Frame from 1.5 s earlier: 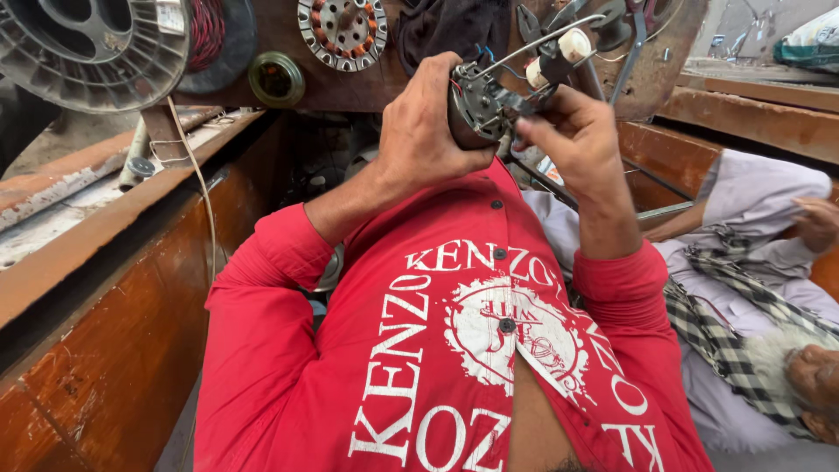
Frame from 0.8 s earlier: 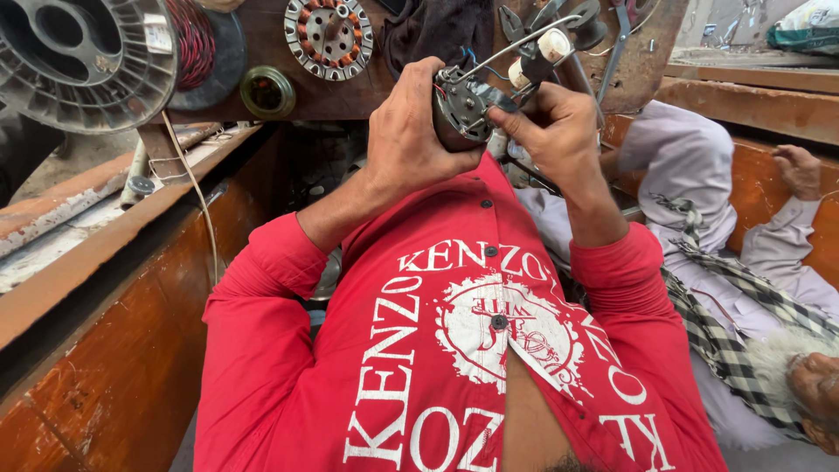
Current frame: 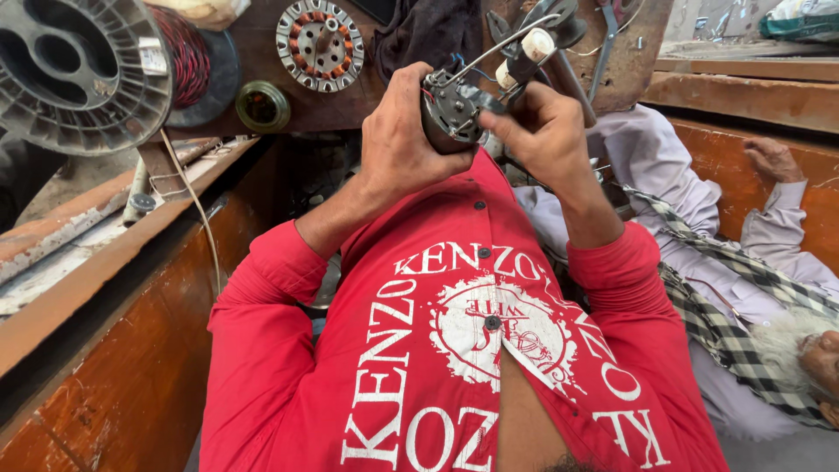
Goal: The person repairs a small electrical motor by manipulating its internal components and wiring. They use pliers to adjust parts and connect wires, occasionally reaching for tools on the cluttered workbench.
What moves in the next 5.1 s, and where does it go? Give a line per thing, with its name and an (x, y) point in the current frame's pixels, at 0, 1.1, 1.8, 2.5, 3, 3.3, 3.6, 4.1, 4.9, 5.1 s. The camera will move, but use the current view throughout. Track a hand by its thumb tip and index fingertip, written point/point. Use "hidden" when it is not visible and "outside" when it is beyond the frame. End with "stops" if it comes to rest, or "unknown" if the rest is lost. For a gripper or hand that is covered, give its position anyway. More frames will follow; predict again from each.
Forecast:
small dark electric motor with wire leads: (452, 111) (450, 112) (529, 176) (532, 206) (522, 207) (525, 205) (532, 199) (528, 197) (567, 177) (566, 176)
left hand: (467, 148)/(429, 67) (469, 150)/(448, 76) (529, 199)/(524, 150) (535, 220)/(526, 182) (532, 221)/(517, 183) (533, 219)/(522, 182) (545, 213)/(522, 177) (546, 212)/(515, 176) (583, 207)/(565, 147) (583, 207)/(567, 145)
right hand: (492, 121)/(505, 109) (477, 132)/(493, 120) (548, 185)/(547, 174) (549, 208)/(544, 197) (536, 208)/(534, 194) (540, 211)/(540, 197) (570, 213)/(567, 197) (579, 210)/(574, 192) (590, 191)/(594, 178) (586, 189)/(592, 178)

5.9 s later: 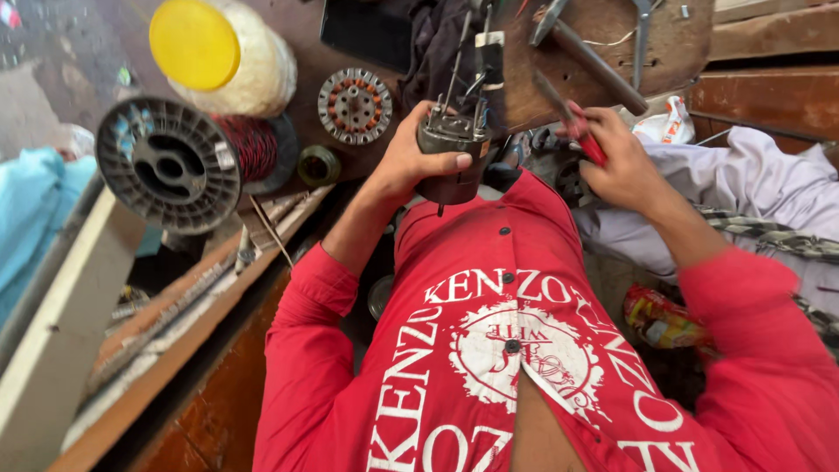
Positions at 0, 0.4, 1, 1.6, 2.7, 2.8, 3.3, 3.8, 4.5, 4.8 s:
small dark electric motor with wire leads: (451, 157) (470, 133) (484, 128) (474, 105) (486, 100) (479, 93) (472, 109) (479, 98) (472, 95) (472, 98)
red and black handled pliers: (574, 121) (577, 150) (587, 145) (585, 138) (555, 143) (560, 139) (577, 130) (577, 121) (581, 113) (583, 109)
left hand: (465, 162)/(456, 118) (490, 173)/(461, 90) (502, 171)/(482, 91) (500, 145)/(451, 60) (476, 103)/(459, 51) (488, 116)/(446, 44) (494, 155)/(459, 60) (497, 135)/(451, 44) (494, 141)/(451, 46) (492, 144)/(455, 47)
right hand: (591, 165)/(570, 137) (605, 189)/(580, 164) (612, 173)/(594, 152) (607, 177)/(588, 150) (585, 192)/(564, 154) (585, 187)/(562, 151) (601, 157)/(582, 129) (603, 146)/(583, 124) (603, 134)/(583, 109) (603, 124)/(588, 101)

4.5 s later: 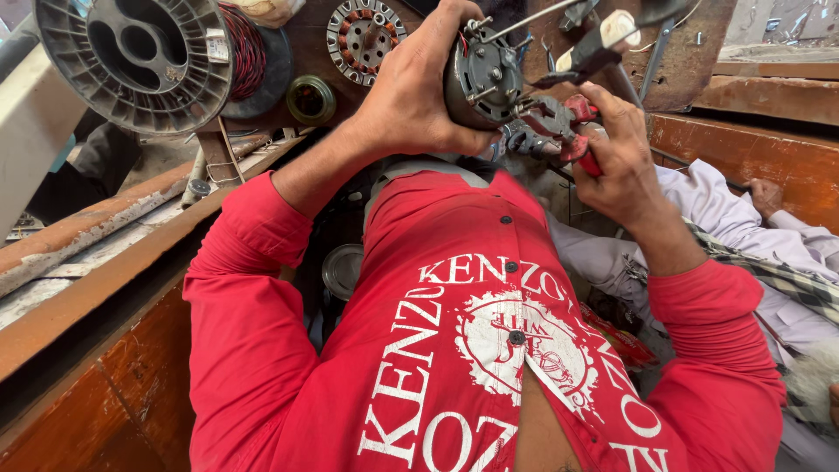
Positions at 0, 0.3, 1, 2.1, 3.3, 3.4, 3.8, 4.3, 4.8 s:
small dark electric motor with wire leads: (482, 81) (483, 85) (442, 49) (452, 47) (442, 73) (461, 67) (484, 87) (495, 73) (477, 64)
red and black handled pliers: (572, 130) (575, 126) (570, 80) (531, 61) stops
left hand: (490, 134)/(476, 24) (488, 137)/(481, 27) (467, 42)/outside (435, 29)/(430, 7) (472, 100)/(424, 44) (485, 93)/(433, 40) (502, 102)/(464, 56) (285, 145)/(276, 141) (314, 230)/(311, 221)
right hand: (582, 155)/(571, 126) (585, 145)/(578, 120) (552, 129)/(557, 90) (496, 88)/(490, 90) (488, 117)/(509, 37) (461, 145)/(508, 34) (468, 141)/(512, 49) (476, 106)/(533, 32) (420, 127)/(431, 66)

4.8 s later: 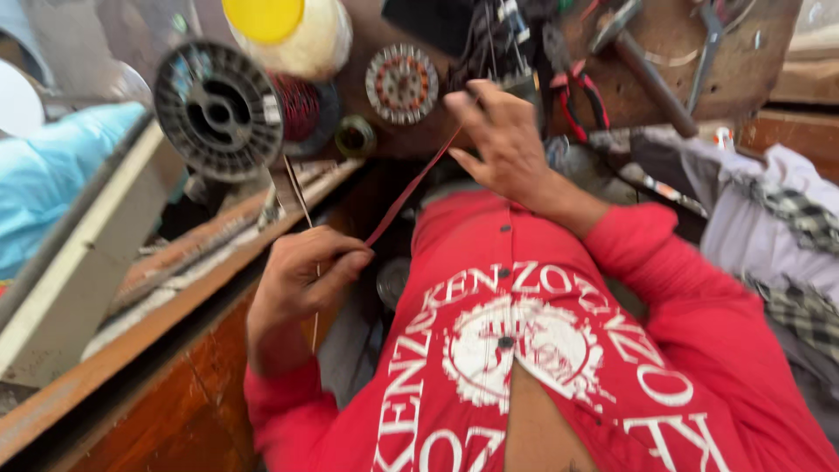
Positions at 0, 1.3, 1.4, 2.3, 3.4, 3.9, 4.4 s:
left hand: (361, 256)/(359, 248) (453, 167)/(471, 161) (425, 152)/(441, 129) (475, 45)/(483, 39) (530, 33)/(531, 22) (533, 29)/(535, 22) (536, 28)/(539, 21)
right hand: (461, 155)/(466, 102) outside/(488, 13) (504, 3)/(495, 3) (515, 38)/(521, 33) (542, 37)/(547, 16) (535, 35)/(533, 20) (541, 36)/(547, 24)

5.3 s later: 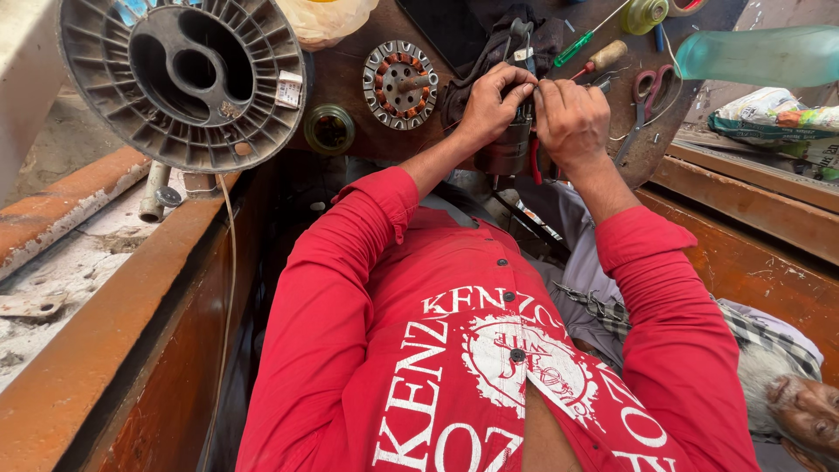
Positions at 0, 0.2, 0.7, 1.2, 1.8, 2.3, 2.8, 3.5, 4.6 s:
small dark electric motor with wire leads: (505, 146) (505, 145) (504, 145) (505, 145) (504, 146) (502, 143) (502, 143) (497, 143) (478, 143)
left hand: (537, 79)/(541, 75) (537, 78)/(540, 74) (535, 78)/(539, 73) (536, 78)/(540, 74) (536, 80)/(539, 75) (415, 180)/(411, 168) (441, 182)/(430, 174) (382, 223)/(383, 221) (447, 176)/(426, 137)
right hand: (534, 91)/(543, 82) (536, 92)/(539, 90) (534, 95)/(541, 86) (538, 99)/(550, 84) (539, 97)/(547, 88) (580, 121)/(578, 120) (457, 210)/(455, 200) (517, 151)/(537, 125) (511, 121)/(517, 109)

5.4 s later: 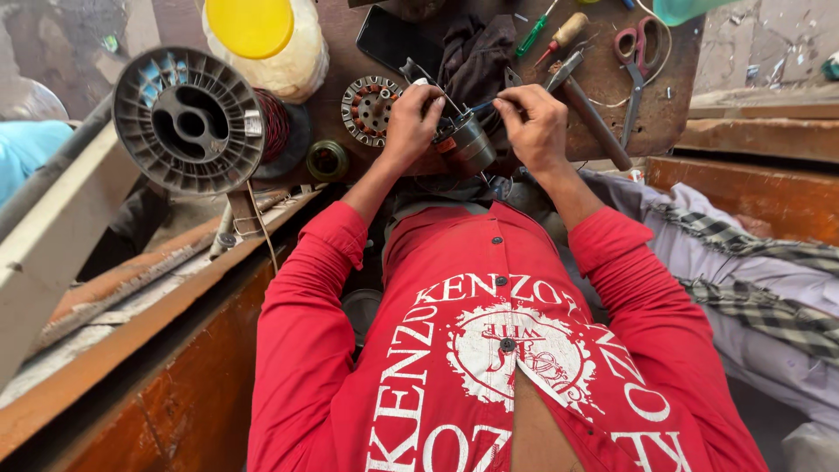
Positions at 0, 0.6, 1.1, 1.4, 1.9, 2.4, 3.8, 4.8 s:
left hand: (448, 94)/(446, 87) (453, 85)/(454, 77) (458, 90)/(466, 84) (461, 97)/(464, 90) (461, 99)/(459, 89) (460, 90)/(461, 83) (447, 138)/(447, 126) (458, 98)/(459, 86)
right hand: (496, 102)/(499, 97) (460, 102)/(448, 97) (461, 93)/(453, 85) (464, 99)/(466, 95) (466, 107)/(463, 90) (484, 108)/(483, 95) (468, 128)/(462, 119) (464, 97)/(462, 87)

